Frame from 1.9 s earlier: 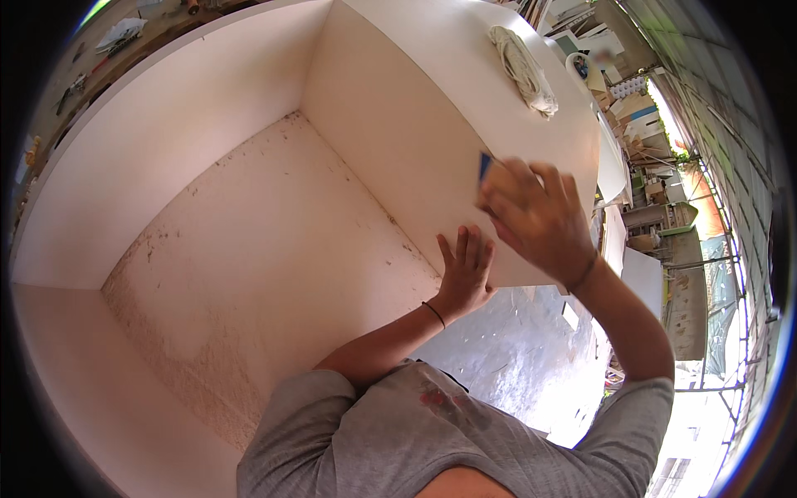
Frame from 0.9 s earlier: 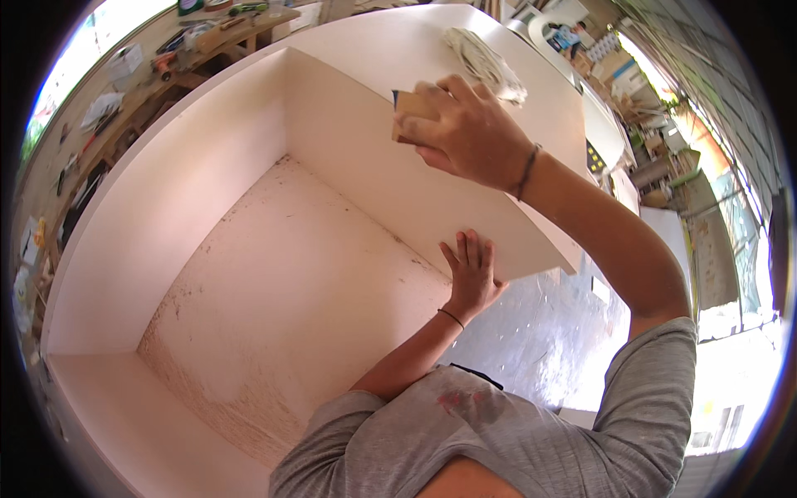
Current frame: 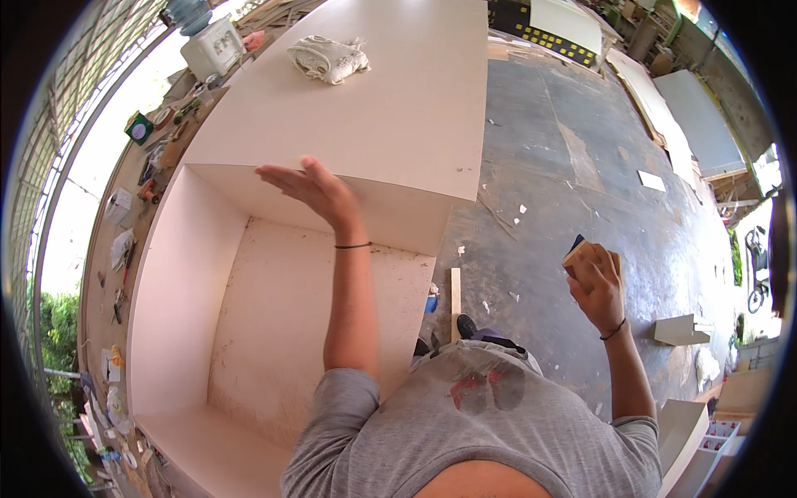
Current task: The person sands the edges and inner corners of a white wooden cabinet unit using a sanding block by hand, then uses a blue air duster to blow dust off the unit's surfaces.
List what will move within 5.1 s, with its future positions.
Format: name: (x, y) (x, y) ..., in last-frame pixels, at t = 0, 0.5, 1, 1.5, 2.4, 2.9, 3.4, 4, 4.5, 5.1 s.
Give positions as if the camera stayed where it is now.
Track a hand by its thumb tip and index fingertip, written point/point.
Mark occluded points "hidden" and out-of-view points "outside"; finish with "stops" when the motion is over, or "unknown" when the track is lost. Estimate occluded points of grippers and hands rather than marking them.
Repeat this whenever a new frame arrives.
wooden sanding block with blue-backed sandpaper: (578, 258) (558, 237) (559, 232) (558, 233) (543, 228) (541, 234) (462, 317) (423, 481) outside (197, 447)
left hand: (302, 157)/(262, 165) (564, 273)/(574, 211) (315, 160)/(275, 176) (234, 146)/(208, 162) (524, 237)/(527, 200) (526, 244)/(513, 224) (478, 323)/(463, 320) (447, 478)/(430, 473) outside outside
right hand: (575, 283)/(578, 257) (554, 263)/(555, 240) (558, 249)/(561, 227) (554, 248)/(558, 226) (542, 247)/(544, 225) (541, 248)/(536, 229) (484, 331)/(462, 313) (445, 471)/(425, 495) outside (222, 460)/(182, 437)

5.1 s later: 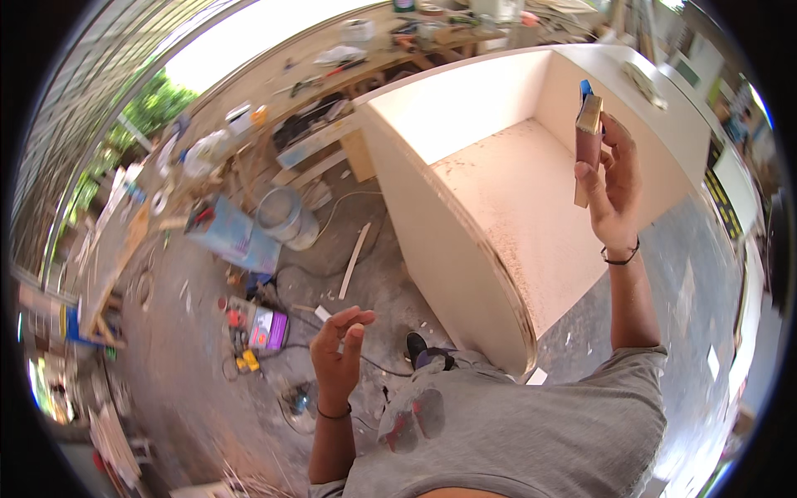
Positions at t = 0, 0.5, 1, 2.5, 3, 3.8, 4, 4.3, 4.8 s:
wooden sanding block with blue-backed sandpaper: (588, 134) (562, 87) (324, 72) (490, 83) (551, 63) (550, 64) (547, 64) (547, 62) (542, 59)
left hand: (359, 326)/(358, 312) (313, 183)/(318, 168) (270, 93)/(301, 88) (559, 55)/(567, 65) (556, 72)/(563, 62) (558, 50)/(572, 39) (561, 53)/(577, 38) (560, 51)/(570, 36) (558, 49)/(568, 32)
right hand: (582, 163)/(598, 118) (573, 131)/(574, 71) (343, 96)/(317, 64) (472, 78)/(497, 86) (543, 59)/(553, 66) (536, 56)/(550, 66) (533, 51)/(548, 64) (534, 47)/(549, 61) (532, 41)/(546, 59)

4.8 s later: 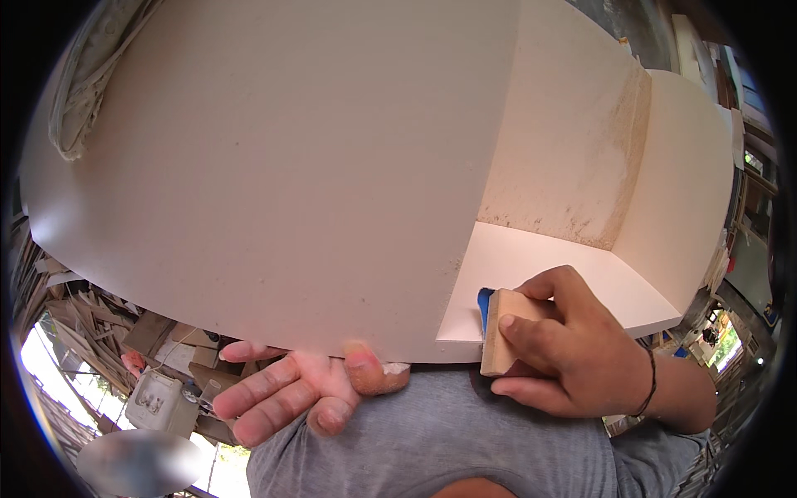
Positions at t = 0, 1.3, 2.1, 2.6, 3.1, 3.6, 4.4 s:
wooden sanding block with blue-backed sandpaper: (511, 332) (612, 324) (565, 322) (467, 325) (611, 321) (626, 320) (596, 313)
left hand: (345, 358)/(309, 435) (326, 349)/(296, 397) (322, 356)/(300, 400) (296, 348)/(267, 390) (307, 349)/(270, 406) (269, 353)/(226, 393) (251, 354)/(217, 389)
right hand: (497, 394)/(497, 329) (586, 362)/(599, 333) (564, 371)/(571, 342) (479, 385)/(482, 341) (601, 362)/(610, 339) (616, 364)/(620, 346) (593, 367)/(599, 341)

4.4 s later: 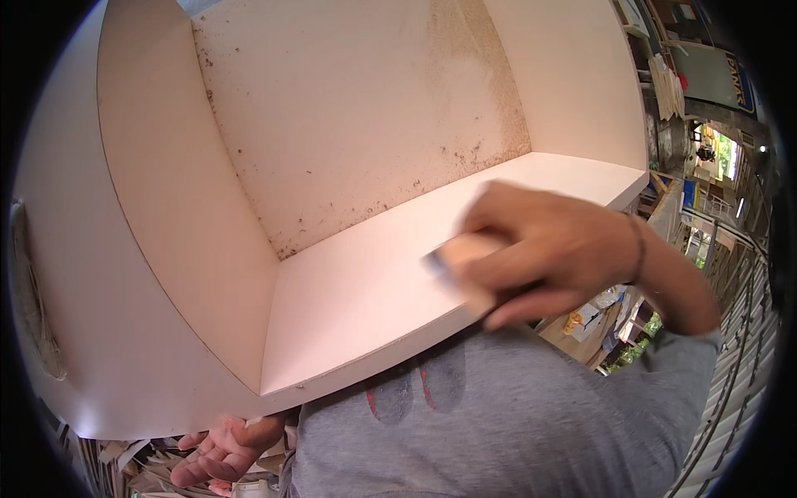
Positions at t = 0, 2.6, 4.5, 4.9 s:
wooden sanding block with blue-backed sandpaper: (471, 269) hidden (393, 331) (576, 130)
left hand: (217, 432)/(197, 459) (222, 371)/(176, 359) (170, 359)/(108, 340) (201, 369)/(136, 344)

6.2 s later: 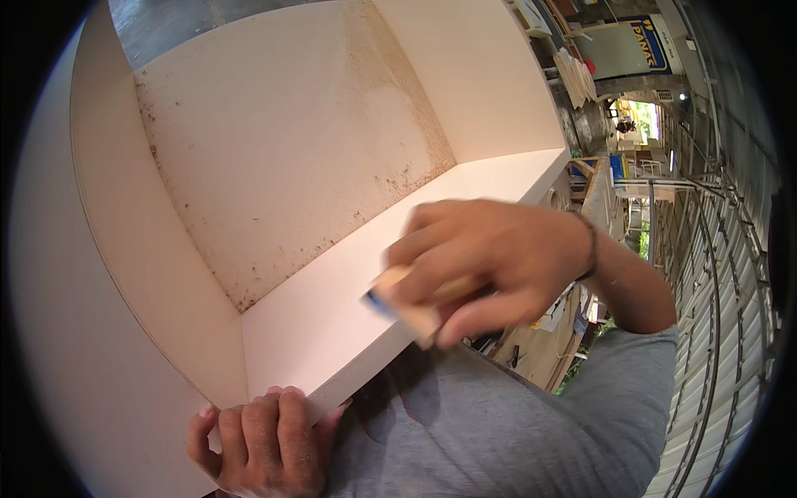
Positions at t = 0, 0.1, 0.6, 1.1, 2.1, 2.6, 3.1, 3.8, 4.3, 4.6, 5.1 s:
wooden sanding block with blue-backed sandpaper: (411, 303) (428, 277) (512, 202) (367, 347) (579, 206) (543, 224) (582, 201) (607, 177) (575, 137) (492, 166) (486, 213)
left hand: (335, 407)/(286, 398) (338, 410)/(281, 404) (348, 409)/(293, 401) (333, 401)/(282, 395) (335, 337)/(312, 306) (529, 169)/(513, 144) (555, 243)/(579, 181) (572, 203)/(615, 142) (605, 160)/(564, 85) (519, 182)/(476, 117) (510, 244)/(464, 175)
right hand: (474, 314)/(450, 281) (475, 296)/(448, 262) (520, 247)/(497, 218) (433, 360)/(382, 327) (594, 213)/(586, 184) (561, 231)/(555, 205) (567, 224)/(590, 184) (607, 194)/(622, 170) (602, 213)/(626, 161) (582, 189)/(584, 165) (560, 172)/(551, 137)

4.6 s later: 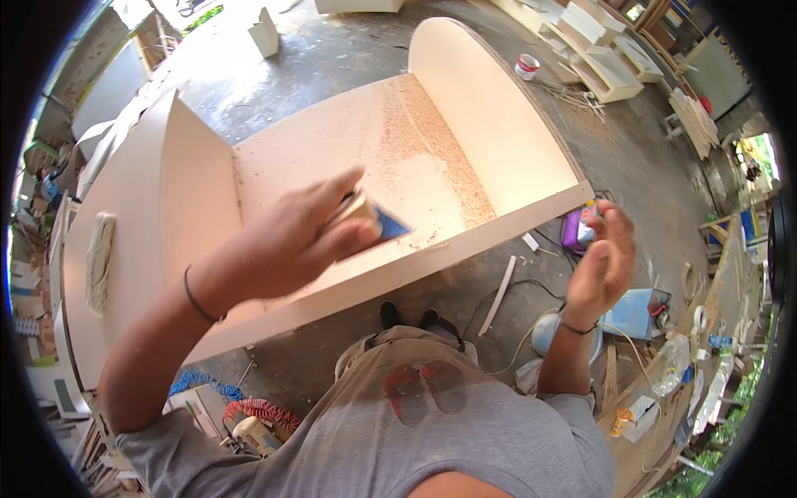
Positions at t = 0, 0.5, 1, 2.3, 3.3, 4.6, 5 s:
wooden sanding block with blue-backed sandpaper: (359, 219) (380, 268) (430, 246) (530, 222) (500, 230) (537, 225) (537, 231)
left hand: (371, 231)/(364, 175) (397, 305)/(380, 232) (454, 274)/(435, 220) (544, 232)/(513, 201) (520, 243)/(488, 211) (547, 244)/(515, 203) (547, 248)/(518, 199)
right hand: (597, 243)/(607, 206) (586, 225)/(591, 182) (587, 240)/(580, 199) (583, 248)/(573, 206) (578, 242)/(566, 208) (589, 252)/(573, 212) (579, 240)/(570, 203)

